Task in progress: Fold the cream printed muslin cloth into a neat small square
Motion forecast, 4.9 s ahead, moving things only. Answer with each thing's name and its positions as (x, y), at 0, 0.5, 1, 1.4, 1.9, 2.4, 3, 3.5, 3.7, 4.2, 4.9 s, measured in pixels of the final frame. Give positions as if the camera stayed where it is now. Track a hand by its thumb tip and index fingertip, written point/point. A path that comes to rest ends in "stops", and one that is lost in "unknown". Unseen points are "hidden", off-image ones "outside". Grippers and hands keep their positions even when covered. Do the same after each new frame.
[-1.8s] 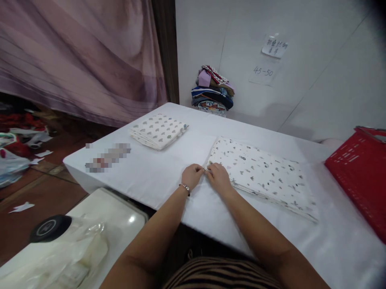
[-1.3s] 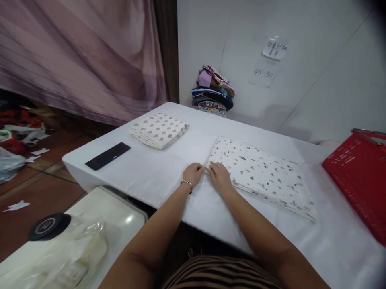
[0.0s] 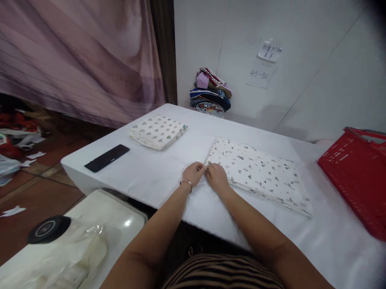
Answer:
left hand: (205, 167)/(204, 168) (204, 167)/(204, 166) (216, 175)/(218, 169) (221, 176)/(222, 175) (223, 174)/(221, 177) (221, 179)/(222, 177) (223, 176)/(221, 178) (223, 174)/(220, 176) (222, 175)/(220, 177) (222, 178)/(221, 176) (217, 174)/(220, 174)
right hand: (207, 171)/(207, 172) (235, 185)/(230, 178) (239, 184)/(235, 181) (234, 180)/(233, 180) (237, 179)/(233, 180) (234, 183)/(232, 181) stops

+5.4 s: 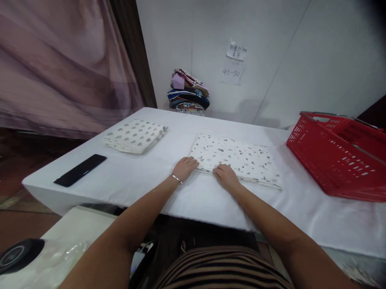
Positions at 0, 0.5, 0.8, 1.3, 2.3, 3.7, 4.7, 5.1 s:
left hand: (193, 166)/(199, 165) (187, 165)/(191, 166) (185, 167)/(190, 164) (194, 166)/(196, 165) (195, 166)/(197, 166) (193, 167)/(196, 167) (187, 165)/(196, 163) (190, 171)/(199, 170)
right hand: (215, 172)/(213, 173) (215, 173)/(213, 173) (215, 173)/(213, 173) (216, 173)/(213, 172) (203, 168)/(203, 170) (242, 182)/(236, 175) (274, 177)/(280, 181) (280, 184)/(281, 184)

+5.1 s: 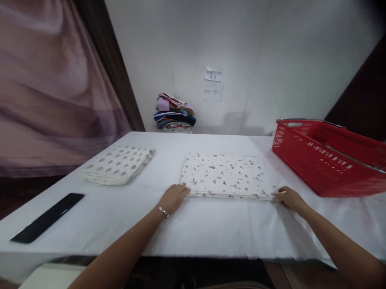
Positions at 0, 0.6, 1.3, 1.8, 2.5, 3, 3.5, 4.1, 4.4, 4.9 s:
cream muslin cloth with small colorful prints: (224, 173) (223, 172) (221, 177) (221, 178) (220, 175) (220, 170) (221, 164) stops
left hand: (181, 196)/(191, 192) (198, 175)/(191, 169) (201, 162)/(194, 156) (193, 155)/(188, 153) (190, 149)/(185, 149) (192, 155)/(186, 149) (210, 184)/(211, 180) (215, 182)/(216, 183) stops
right hand: (275, 193)/(276, 193) (239, 178)/(237, 170) (241, 162)/(244, 157) (249, 157)/(250, 154) (248, 152)/(249, 149) (249, 156)/(253, 151) (244, 179)/(240, 177) (232, 183)/(229, 183) stops

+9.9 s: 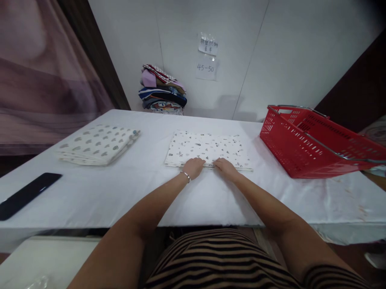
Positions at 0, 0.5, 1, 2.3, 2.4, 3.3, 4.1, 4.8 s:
left hand: (201, 166)/(204, 164) (195, 162)/(197, 162) (195, 166)/(197, 165) (173, 164)/(179, 161) (172, 164)/(178, 162) (168, 162)/(168, 166) (164, 162)/(168, 164) (163, 163)/(169, 162)

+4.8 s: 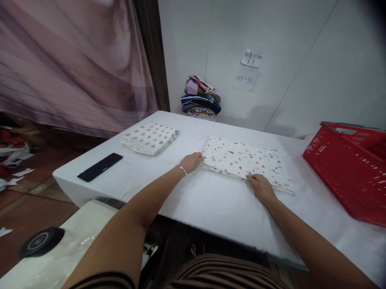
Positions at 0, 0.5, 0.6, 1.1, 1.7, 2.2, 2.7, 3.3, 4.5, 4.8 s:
right hand: (254, 183)/(246, 178) (254, 182)/(246, 178) (254, 182)/(246, 178) (254, 182)/(246, 177) (254, 182)/(246, 177) (253, 182)/(246, 177) (251, 181)/(245, 175) (283, 179)/(279, 174) unknown

